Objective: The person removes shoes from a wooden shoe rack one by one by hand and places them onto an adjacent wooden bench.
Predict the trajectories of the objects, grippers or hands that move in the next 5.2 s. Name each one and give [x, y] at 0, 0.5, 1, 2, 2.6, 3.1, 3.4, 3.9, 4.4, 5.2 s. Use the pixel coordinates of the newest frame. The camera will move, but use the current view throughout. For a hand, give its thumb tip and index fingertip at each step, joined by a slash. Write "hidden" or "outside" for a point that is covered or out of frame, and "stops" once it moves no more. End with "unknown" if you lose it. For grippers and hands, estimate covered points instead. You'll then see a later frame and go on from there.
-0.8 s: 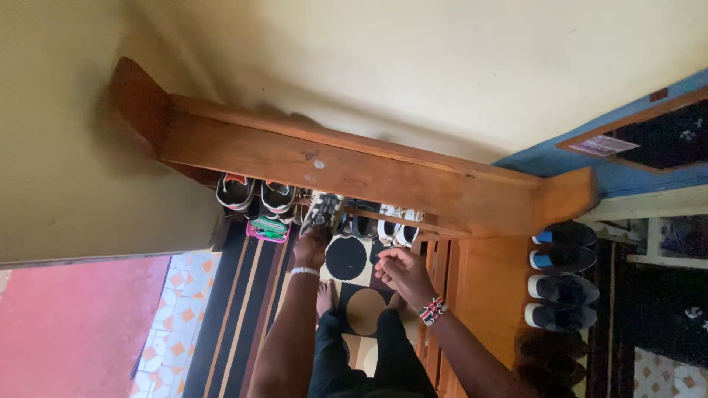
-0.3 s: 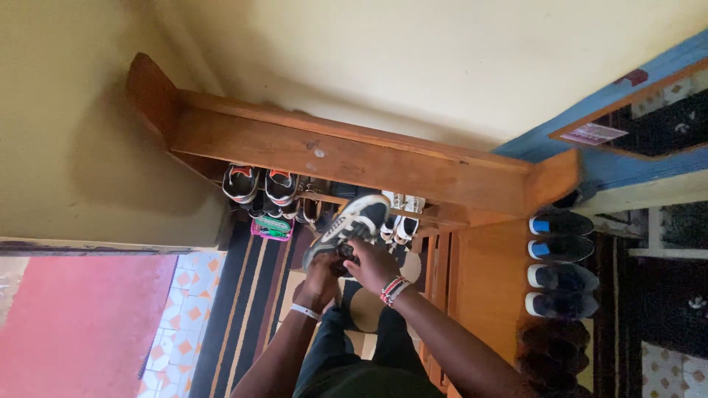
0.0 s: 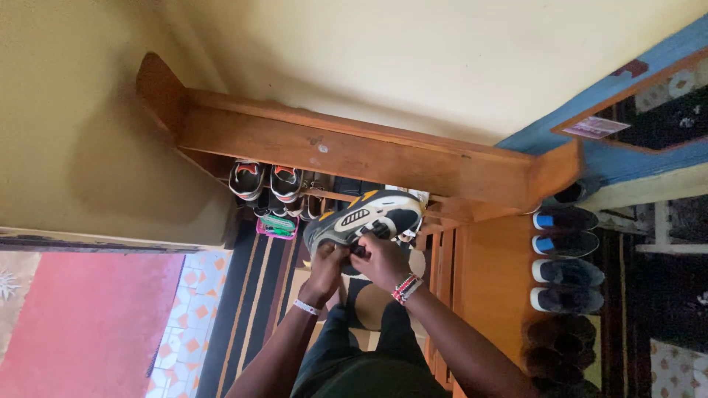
black, white and yellow sneaker: [365, 222] [388, 225] [397, 223] [458, 248] [517, 267] [515, 265] [505, 240] [499, 218] [501, 216] [497, 221]
left hand: [345, 249]/[351, 245] [354, 244]/[358, 231] [367, 234]/[369, 226] [420, 246]/[426, 246] [472, 258]/[463, 245] [476, 256]/[465, 258] [477, 238]/[468, 238] [464, 222]/[452, 220] [482, 221]/[468, 209] [482, 229]/[470, 211]
right hand: [351, 257]/[362, 247] [365, 266]/[382, 258] [381, 264]/[391, 250] [500, 243]/[507, 237] [564, 276]/[565, 271] [543, 269]/[565, 270] [510, 247]/[518, 242] [488, 226]/[503, 216] [483, 228]/[498, 219] [485, 229]/[493, 218]

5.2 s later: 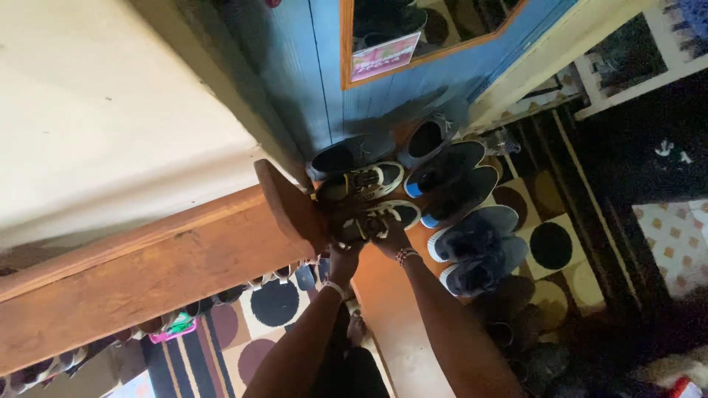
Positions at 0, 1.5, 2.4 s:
black, white and yellow sneaker: [375, 222] [376, 264] [376, 264]
left hand: [364, 240]/[342, 223] outside outside
right hand: [369, 237]/[375, 214] [337, 385]/[333, 360] outside

